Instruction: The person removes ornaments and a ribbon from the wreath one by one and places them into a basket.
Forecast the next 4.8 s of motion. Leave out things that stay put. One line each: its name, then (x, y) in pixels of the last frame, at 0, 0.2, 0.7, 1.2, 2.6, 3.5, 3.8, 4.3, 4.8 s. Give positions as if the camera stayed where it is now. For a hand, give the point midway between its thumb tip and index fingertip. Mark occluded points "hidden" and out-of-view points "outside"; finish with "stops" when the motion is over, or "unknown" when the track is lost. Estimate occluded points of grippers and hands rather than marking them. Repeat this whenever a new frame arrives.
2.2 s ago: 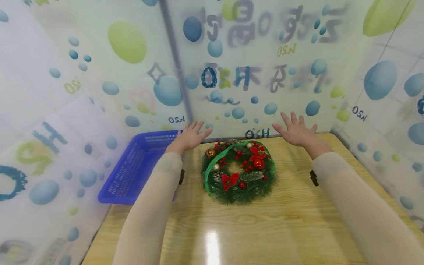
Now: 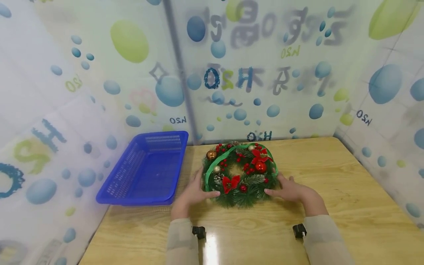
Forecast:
green ribbon: (232, 149) (232, 149) (232, 149) (232, 149) (232, 149) (227, 149) (225, 147) (226, 136) (228, 133)
left hand: (207, 178) (207, 177) (207, 179) (205, 178) (204, 181) (197, 161) (195, 151) (198, 128) (198, 120)

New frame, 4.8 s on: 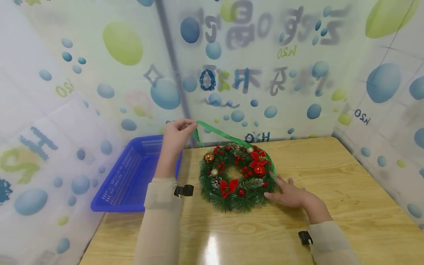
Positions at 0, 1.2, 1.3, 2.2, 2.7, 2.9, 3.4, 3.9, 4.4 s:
green ribbon: (225, 135) (216, 139) (214, 139) (209, 139) (219, 145) stops
left hand: (194, 123) (168, 128) (165, 129) (155, 128) (180, 146) (194, 161) (197, 177) (213, 171) (214, 172)

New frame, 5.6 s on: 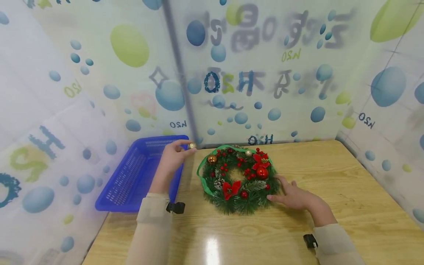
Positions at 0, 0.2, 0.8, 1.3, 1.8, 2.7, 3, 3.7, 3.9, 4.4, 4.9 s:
small pale gold ball ornament: (192, 146) (187, 144) (164, 140) (157, 155) (157, 163) (162, 163) stops
left hand: (191, 145) (186, 143) (162, 140) (153, 155) (156, 164) (168, 133) (179, 123) (205, 146) (205, 150) (208, 159) (207, 159)

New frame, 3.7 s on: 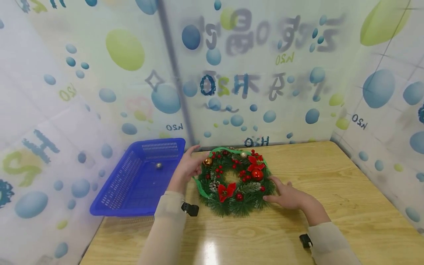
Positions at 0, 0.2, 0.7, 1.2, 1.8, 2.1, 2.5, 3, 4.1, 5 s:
large copper-gold ball ornament: (207, 162) (207, 162) (207, 161) (207, 162) (205, 161) (204, 158) (204, 155) (202, 151) (172, 128) (143, 152)
left hand: (201, 148) (201, 153) (204, 161) (204, 161) (203, 160) (203, 158) (202, 155) (201, 151) (168, 126) (140, 153)

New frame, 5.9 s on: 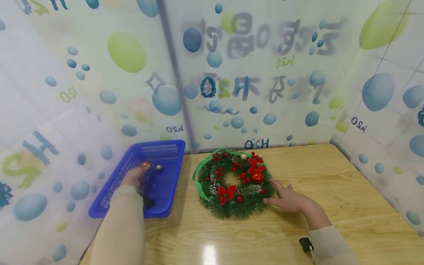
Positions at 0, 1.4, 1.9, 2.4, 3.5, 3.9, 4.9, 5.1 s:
large copper-gold ball ornament: (145, 166) (160, 189) stops
left hand: (143, 168) (140, 168) (142, 168) (151, 156) (219, 144) (221, 152) (223, 157) (223, 158)

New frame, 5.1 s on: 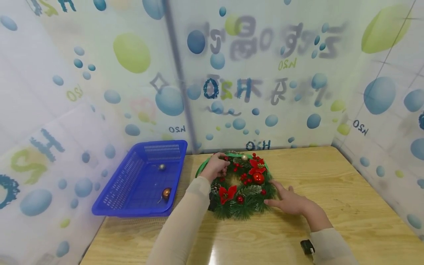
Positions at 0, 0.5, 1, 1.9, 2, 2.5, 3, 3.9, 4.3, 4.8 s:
small dark red ball ornament: (227, 158) (225, 157) (225, 155) (208, 131) (202, 129) (172, 135) (158, 147) (164, 165) (166, 166) (168, 168)
left hand: (225, 158) (224, 156) (223, 156) (205, 130) (198, 129) (169, 134) (153, 144) (161, 165) (166, 168) (166, 167)

